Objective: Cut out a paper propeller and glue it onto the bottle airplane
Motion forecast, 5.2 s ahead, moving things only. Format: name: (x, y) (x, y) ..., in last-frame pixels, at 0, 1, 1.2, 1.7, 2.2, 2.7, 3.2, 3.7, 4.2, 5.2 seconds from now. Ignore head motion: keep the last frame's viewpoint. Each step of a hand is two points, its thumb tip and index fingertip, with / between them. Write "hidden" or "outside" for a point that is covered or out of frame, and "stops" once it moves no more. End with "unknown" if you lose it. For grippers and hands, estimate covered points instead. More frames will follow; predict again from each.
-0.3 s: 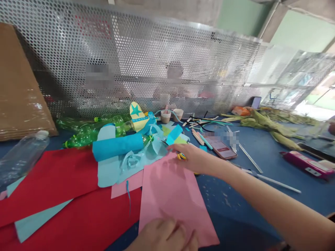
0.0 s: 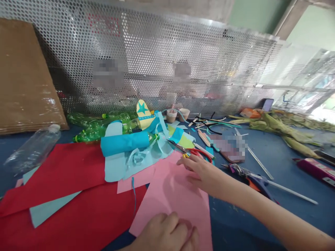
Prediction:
pink paper sheet: (175, 199) (182, 186) (181, 184) (181, 183) (179, 184) (178, 182) (178, 184) (179, 184) (179, 183) (177, 181)
left hand: (188, 234)/(194, 229) (178, 221)/(176, 206) (165, 197)/(169, 186) (165, 201)/(170, 189) (164, 201)/(170, 196) (177, 220)/(184, 215) (191, 239)/(187, 213) (190, 237)/(186, 215) (188, 241)/(187, 212) (182, 249)/(190, 210)
right hand: (190, 176)/(176, 166) (206, 199)/(207, 191) (205, 191)/(210, 181) (204, 188)/(213, 191) (202, 188)/(210, 191) (202, 189)/(209, 192) (203, 189)/(208, 192) (205, 189)/(207, 191) (206, 188)/(207, 190) (210, 187)/(208, 187)

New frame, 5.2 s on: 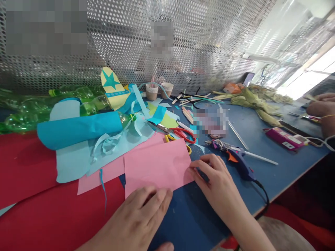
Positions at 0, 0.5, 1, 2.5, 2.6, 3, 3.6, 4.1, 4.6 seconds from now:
pink paper sheet: (157, 168) (157, 168) (157, 168) (158, 172) (159, 171) (157, 170) (157, 166) (160, 167) (169, 157)
left hand: (163, 238)/(171, 197) (165, 234)/(167, 199) (169, 232)/(169, 198) unknown
right hand: (192, 170)/(190, 170) (178, 198)/(167, 188) (180, 194)/(169, 190) (203, 181)/(199, 183) (203, 180)/(201, 183) (187, 173)/(180, 159) (191, 164)/(191, 161) (195, 167)/(191, 147) (211, 154)/(209, 137)

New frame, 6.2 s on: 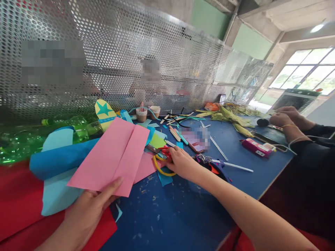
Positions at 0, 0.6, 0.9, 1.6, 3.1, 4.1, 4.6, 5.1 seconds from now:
pink paper sheet: (113, 158) (87, 123) (89, 120) (94, 119) (110, 122) stops
red and yellow scissors: (161, 156) (161, 167) (159, 171) (153, 180) (162, 176) stops
left hand: (125, 174)/(120, 162) (105, 139)/(100, 126) (110, 129)/(104, 119) (115, 130)/(108, 119) (136, 137)/(135, 139) (137, 137)/(134, 140) (135, 137)/(133, 137) (136, 137)/(131, 137)
right hand: (163, 162)/(166, 158) (161, 163)/(148, 178) unknown

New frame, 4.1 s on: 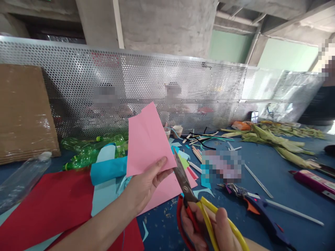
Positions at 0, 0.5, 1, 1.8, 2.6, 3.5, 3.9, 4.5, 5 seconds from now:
pink paper sheet: (149, 142) (149, 141) (148, 142) (153, 147) (154, 149) (153, 148) (155, 149) (159, 150) (159, 152)
red and yellow scissors: (191, 199) (191, 198) (191, 198) (189, 194) (190, 194) (190, 193) (189, 190) (192, 190) (193, 191)
left hand: (169, 157)/(166, 159) (167, 157)/(164, 156) (168, 157)/(163, 156) (176, 165)/(173, 162) (173, 166)/(169, 163) (175, 165)/(170, 162) (175, 166)/(174, 165) (175, 168)/(177, 171) (177, 170)/(178, 172)
right hand: (222, 205)/(183, 215) (223, 207)/(187, 217) (214, 200)/(184, 212) (219, 201)/(181, 225) (218, 201)/(191, 220) (210, 198)/(188, 223) (213, 199)/(185, 219) (217, 196)/(191, 220) (217, 195)/(192, 221)

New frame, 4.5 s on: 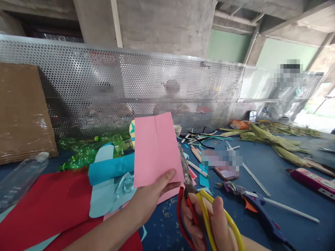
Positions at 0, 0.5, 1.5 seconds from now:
left hand: (173, 168)/(176, 170) (175, 169)/(176, 172) (172, 164)/(170, 162)

